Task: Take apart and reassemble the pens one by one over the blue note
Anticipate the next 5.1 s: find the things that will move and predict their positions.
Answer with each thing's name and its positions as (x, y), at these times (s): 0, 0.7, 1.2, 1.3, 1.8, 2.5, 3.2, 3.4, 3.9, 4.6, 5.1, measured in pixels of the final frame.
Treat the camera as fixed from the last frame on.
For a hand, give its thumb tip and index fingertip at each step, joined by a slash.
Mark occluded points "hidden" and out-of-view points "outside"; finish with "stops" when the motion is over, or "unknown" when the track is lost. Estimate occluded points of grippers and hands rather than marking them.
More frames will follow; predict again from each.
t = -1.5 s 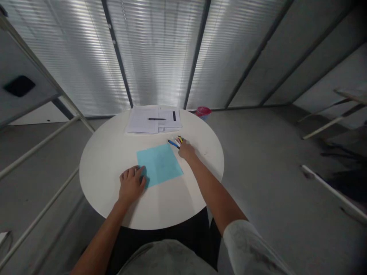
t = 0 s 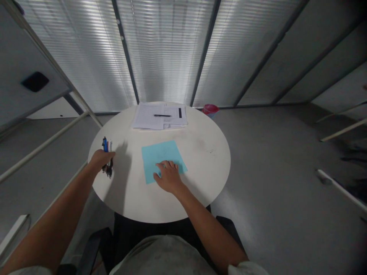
blue paper note: (163, 160) (150, 151) (139, 146) stops
left hand: (116, 156)/(112, 158) (119, 151)/(106, 151) (117, 153)/(108, 147) (118, 155)/(110, 148) (123, 161)/(115, 149) (124, 163)/(118, 152) (139, 179)/(138, 164) (147, 180)/(147, 166) stops
right hand: (155, 173)/(156, 165) (144, 170)/(143, 161) (138, 163)/(133, 156) (144, 164)/(140, 158) (185, 169)/(179, 164) (184, 172)/(180, 164) (179, 173)/(178, 162) (176, 174)/(177, 161) unknown

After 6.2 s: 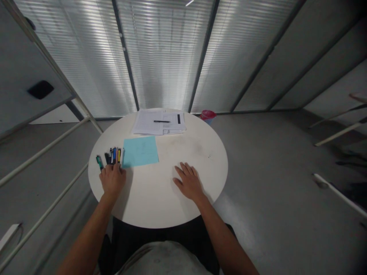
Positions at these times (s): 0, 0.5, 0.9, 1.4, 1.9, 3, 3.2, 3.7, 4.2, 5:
white pen: (123, 157) (124, 157) (133, 156) (165, 159) stops
left hand: (122, 169)/(120, 165) (123, 166)/(120, 164) (128, 166)/(128, 166) (155, 162)/(155, 162) (153, 157)/(153, 159) (153, 158)/(153, 159) (153, 158)/(152, 160) (152, 157)/(151, 161) stops

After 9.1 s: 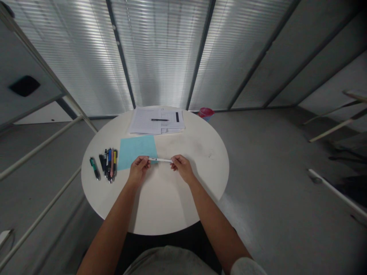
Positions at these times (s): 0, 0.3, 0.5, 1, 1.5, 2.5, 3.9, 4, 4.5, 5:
white pen: (161, 160) (160, 160) (161, 159) (160, 159) (161, 158) (160, 160) (173, 154) stops
left hand: (148, 159)/(148, 159) (150, 160)/(151, 157) (150, 160)/(150, 158) (150, 159)/(149, 160) (150, 160)/(150, 159) (150, 159)/(150, 158) (150, 155)/(148, 154) (154, 157)/(152, 155) (154, 160)/(152, 158) (155, 160)/(155, 154)
right hand: (172, 158)/(172, 161) (173, 160)/(172, 161) (171, 161)/(172, 159) (172, 158)/(172, 160) (174, 156)/(172, 157) (171, 159)/(170, 160) (180, 155)/(180, 155) stops

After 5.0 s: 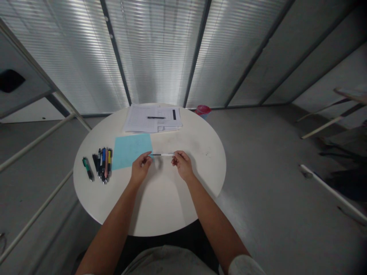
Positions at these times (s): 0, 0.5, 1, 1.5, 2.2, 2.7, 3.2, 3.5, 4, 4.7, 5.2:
thin pen ink refill: (156, 154) (156, 157) (150, 154) (149, 154) (153, 155) (158, 159) (159, 156) (161, 155) stops
left hand: (151, 159)/(151, 153) (154, 159)/(153, 158) (145, 154)/(145, 157) (146, 154)/(146, 156) (151, 156)/(151, 155) (153, 158)/(154, 160) (151, 157)/(151, 155) (139, 157)/(141, 154) (141, 160)/(143, 157) (142, 160)/(143, 156) (148, 164)/(151, 158)
right hand: (175, 154)/(175, 154) (174, 154)/(174, 155) (178, 152)/(177, 153) (176, 154)/(176, 154) (172, 161)/(169, 157) (165, 163)/(164, 158) (166, 161)/(165, 161) (168, 160)/(167, 161) (167, 161)/(167, 159) (177, 158)/(175, 155) (172, 161)/(168, 157)

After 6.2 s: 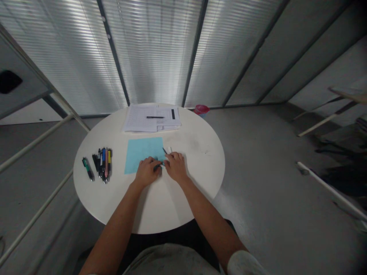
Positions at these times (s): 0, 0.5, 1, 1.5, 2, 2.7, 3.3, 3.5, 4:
white pen barrel half: (161, 165) (162, 165) (154, 157) (153, 155) (154, 154) (156, 156) (154, 155) (156, 154) (157, 154)
thin pen ink refill: (166, 152) (167, 152) (168, 152) (166, 154) (169, 150) (175, 152) (168, 147) (164, 151) (166, 150)
left hand: (159, 167)/(161, 163) (160, 166)/(162, 164) (152, 158)/(152, 157) (153, 156)/(152, 156) (153, 157)/(153, 156) stops
right hand: (166, 161)/(165, 156) (168, 159)/(167, 156) (169, 159)/(168, 157) (169, 160)/(167, 158) (174, 156)/(170, 149) (175, 156)/(172, 155) (177, 141)/(174, 144) (172, 146)/(169, 148) (173, 146)/(171, 146)

